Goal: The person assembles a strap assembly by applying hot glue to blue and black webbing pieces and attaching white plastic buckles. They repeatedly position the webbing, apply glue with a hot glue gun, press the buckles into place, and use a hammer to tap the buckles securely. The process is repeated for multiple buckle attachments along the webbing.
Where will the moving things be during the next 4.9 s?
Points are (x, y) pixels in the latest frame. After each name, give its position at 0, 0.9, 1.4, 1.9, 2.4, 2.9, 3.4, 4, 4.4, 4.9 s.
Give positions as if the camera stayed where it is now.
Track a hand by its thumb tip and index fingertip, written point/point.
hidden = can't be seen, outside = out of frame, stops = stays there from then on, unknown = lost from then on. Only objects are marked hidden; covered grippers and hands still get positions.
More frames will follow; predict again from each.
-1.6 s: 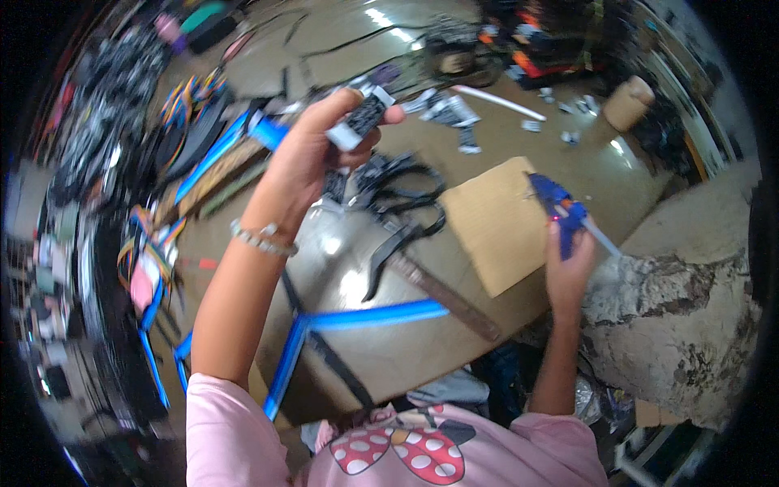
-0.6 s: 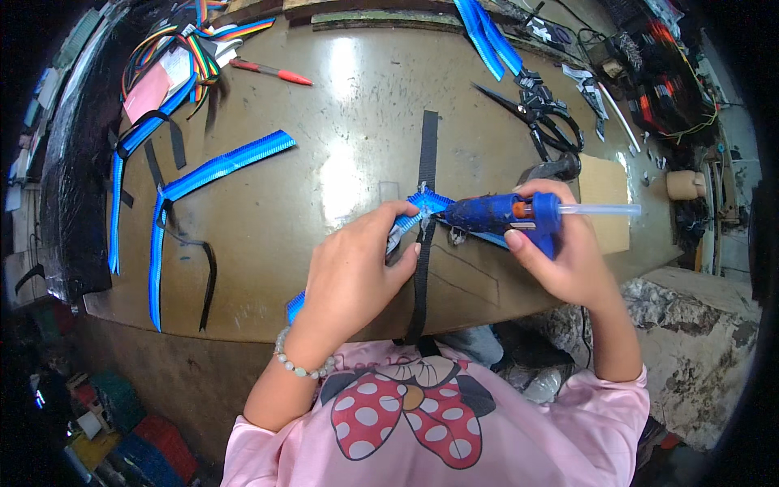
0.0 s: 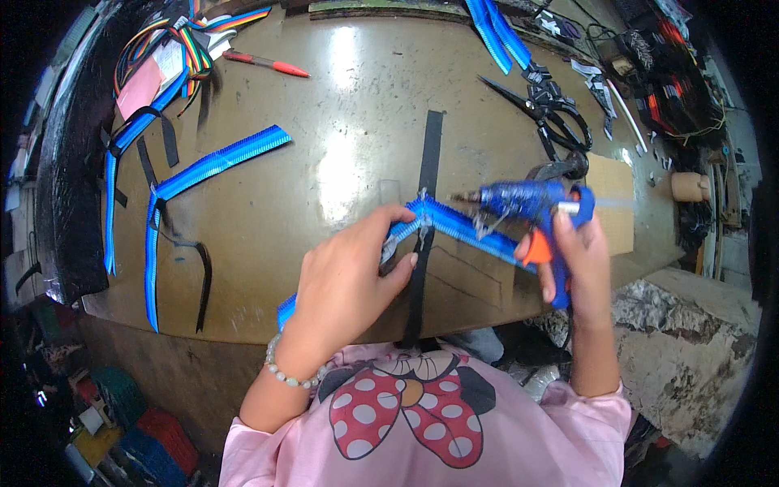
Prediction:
blue hot glue gun: (536, 205) (487, 270) (486, 270) (488, 271) (485, 266) (484, 263) (486, 260) (490, 250) (491, 246) (489, 241)
blue and black webbing strap: (425, 212) (415, 252) (414, 253) (413, 253) (414, 249) (414, 248) (414, 246) (415, 246) (415, 239) (414, 240)
bunch of black and white labels: (388, 251) (368, 290) (365, 289) (373, 281) hidden hidden hidden hidden hidden hidden
left hand: (409, 262)/(403, 217) (391, 296)/(389, 251) (382, 297)/(383, 252) (396, 290)/(382, 253) (399, 288)/(382, 253) unknown
right hand: (551, 213)/(543, 199) (494, 276)/(495, 266) (498, 279)/(498, 268) (495, 281)/(499, 270) (500, 272)/(497, 268) (500, 269)/(495, 266) (503, 267)/(499, 266) (510, 255)/(518, 239) (495, 262)/(529, 228) (484, 259)/(521, 218)

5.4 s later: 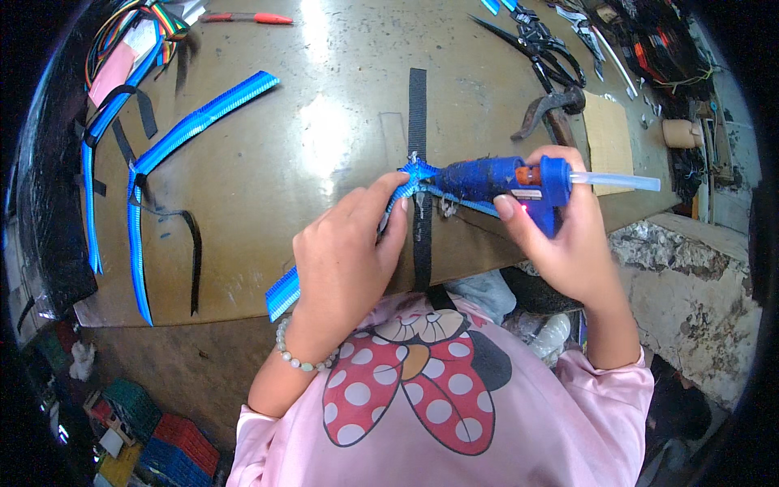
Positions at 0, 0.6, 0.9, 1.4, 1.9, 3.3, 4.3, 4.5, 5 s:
blue hot glue gun: (509, 180) (642, 173) (645, 178) stops
bunch of black and white labels: hidden (367, 252) (398, 232) (356, 241) (383, 256) (352, 225) (325, 296) (142, 225) (365, 270)
printed fabric label: hidden hidden hidden (424, 244) (405, 210) (611, 61) (623, 52) stops
printed fabric label: hidden hidden hidden hidden hidden hidden (409, 399) (457, 426) (601, 65)
left hand: (402, 202)/(401, 181) (349, 173)/(377, 154) (329, 161)/(404, 135) (415, 242)/(401, 231) (340, 194)/(380, 153) (322, 200)/(390, 192) (215, 221)/(277, 157) (113, 188)/(120, 116) (345, 234)/(351, 241)
right hand: (500, 209)/(525, 163) (651, 160)/(651, 169) (422, 291)/(419, 230) (423, 239)/(419, 217) (419, 214)/(419, 196) (620, 59)/(611, 56) (412, 382)/(417, 383) (454, 434)/(450, 443) (602, 56)/(603, 61)

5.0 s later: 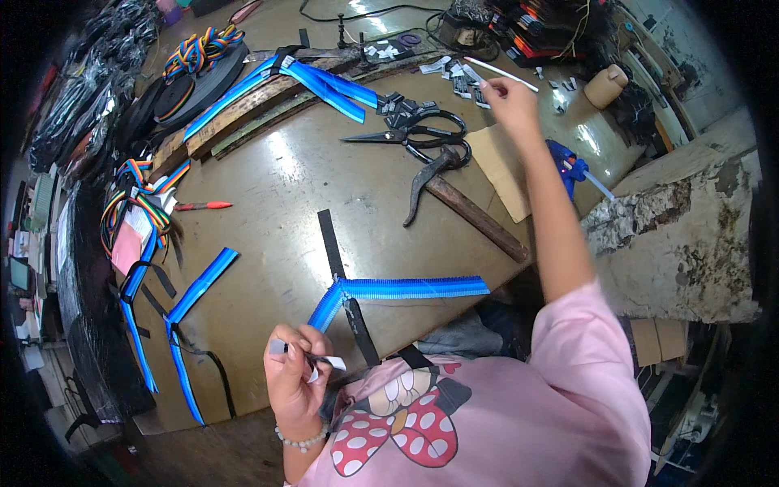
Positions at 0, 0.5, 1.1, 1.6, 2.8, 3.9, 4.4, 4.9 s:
bunch of black and white labels: (309, 359) (286, 346) (279, 343) (235, 427) (294, 359) (318, 364) (319, 367) (324, 333)
printed fabric label: (482, 93) (459, 163) (320, 310) (367, 303) (345, 299) (348, 341) (354, 333) (350, 300)
left hand: (287, 342)/(299, 344) (300, 342)/(300, 348) (295, 318)/(305, 319) (229, 422)/(220, 404) (298, 345)/(295, 339) (330, 346)/(349, 340) (350, 342)/(341, 330) (341, 311)/(330, 309)
right hand: (476, 85)/(484, 85) (471, 175)/(453, 167) (344, 297)/(335, 307) (380, 286)/(374, 285) (359, 288)/(354, 274) (365, 339)/(344, 338) (365, 335)/(353, 326) (357, 295)/(363, 291)

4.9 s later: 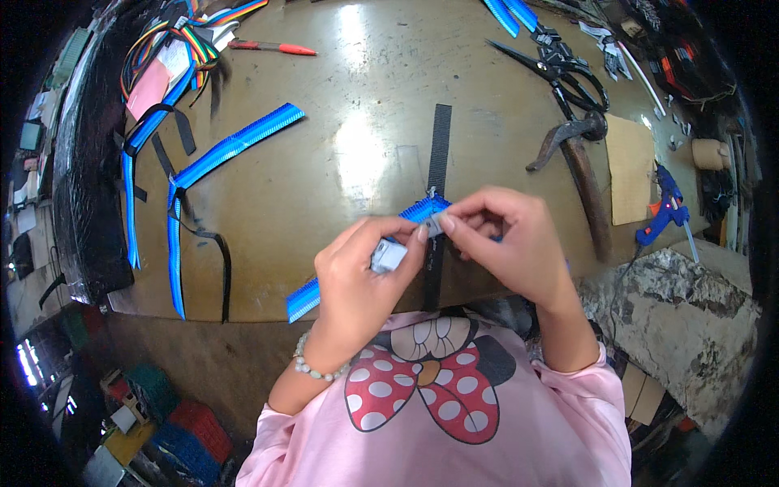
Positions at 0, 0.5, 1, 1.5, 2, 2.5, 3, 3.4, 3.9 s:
wooden-handled hammer: (582, 170) (582, 170) (582, 170) (582, 170) (582, 170) (583, 165) (577, 204) (597, 245) (493, 199)
bunch of black and white labels: (387, 256) (388, 240) (397, 240) (400, 242) (416, 233) (411, 237) (385, 260) (388, 254) (403, 238)
printed fabric label: (433, 225) (427, 219) (430, 211) (425, 212) (423, 214) (420, 215) stops
left hand: (418, 235)/(407, 228) (413, 229)/(397, 229) (414, 230)/(414, 211) (417, 229)/(415, 209) (432, 225)/(422, 200) (424, 215)/(427, 182) (395, 240)/(390, 228) (396, 237)/(389, 214) (405, 234)/(395, 219)
right hand: (447, 224)/(450, 220) (440, 216)/(452, 215) (462, 232)/(486, 211) (455, 198)/(448, 181) (453, 188)/(449, 177) (585, 186)/(605, 177) (546, 264)/(542, 246) (556, 313)/(558, 251) (497, 236)/(508, 218)

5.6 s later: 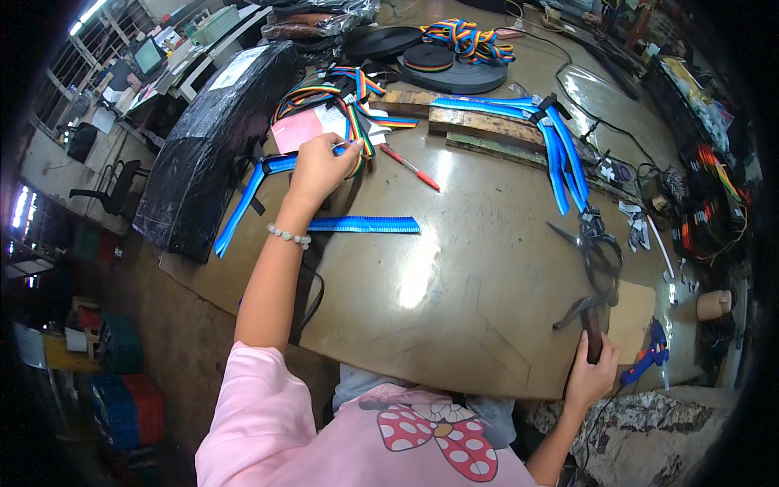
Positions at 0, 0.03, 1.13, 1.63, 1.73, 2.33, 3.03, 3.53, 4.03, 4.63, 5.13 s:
blue hot glue gun: (654, 349) (654, 349) (654, 349) (654, 349) (654, 349) (654, 349) (654, 349) (657, 347) (543, 312) (528, 321) (526, 325)
blue and black webbing strap: (314, 225) (314, 225) (297, 225) (423, 314) (451, 330) (480, 301) (479, 306) stops
bunch of black and white labels: (342, 146) (345, 148) (280, 235) (350, 305) (374, 318) (473, 302) (472, 318) (449, 326) (447, 336) (454, 339) (454, 343)
left hand: (360, 141)/(340, 147) (365, 142)/(345, 148) (295, 225)/(280, 224) (384, 305)/(368, 305) (409, 318)/(393, 318) (466, 306)/(466, 288) (459, 320)/(477, 300) (470, 318)/(471, 299) (458, 321)/(463, 310) (472, 336)/(465, 306) (470, 343)/(463, 309)
right hand: (588, 339)/(601, 336) (589, 339)/(601, 337) (572, 351)/(576, 339) unknown

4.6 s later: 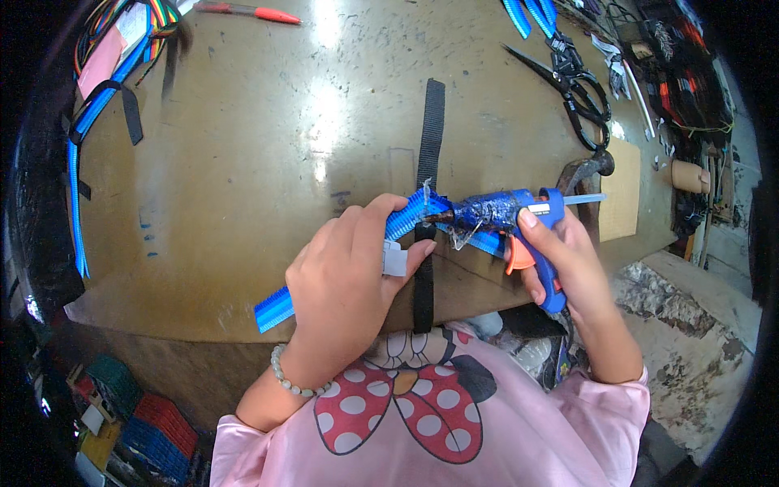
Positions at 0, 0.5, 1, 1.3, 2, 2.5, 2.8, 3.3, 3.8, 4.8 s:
blue hot glue gun: (511, 213) (509, 218) (510, 218) (511, 218) (526, 225) (511, 220) (534, 225) (513, 231) (511, 235) (513, 224)
blue and black webbing strap: (426, 201) (426, 203) (426, 201) (428, 201) (429, 202) (426, 211) (431, 205) (433, 211) (435, 215) (433, 219)
left hand: (421, 243)/(398, 202) (421, 252)/(396, 205) (420, 250)/(398, 204) (420, 254)/(399, 204) (419, 250)/(398, 205) (420, 254)/(403, 203) (415, 254)/(401, 207) (415, 260)/(407, 213) (422, 256)/(412, 213) (420, 253)/(400, 230)
right hand: (525, 209)/(517, 221) (523, 217)/(519, 222) (523, 218)/(520, 221) (523, 217)/(519, 222) (541, 226)/(532, 223) (523, 219)/(519, 218) (550, 230)/(540, 221) (525, 236)/(523, 227) (521, 242)/(519, 229) (522, 231)/(515, 231)

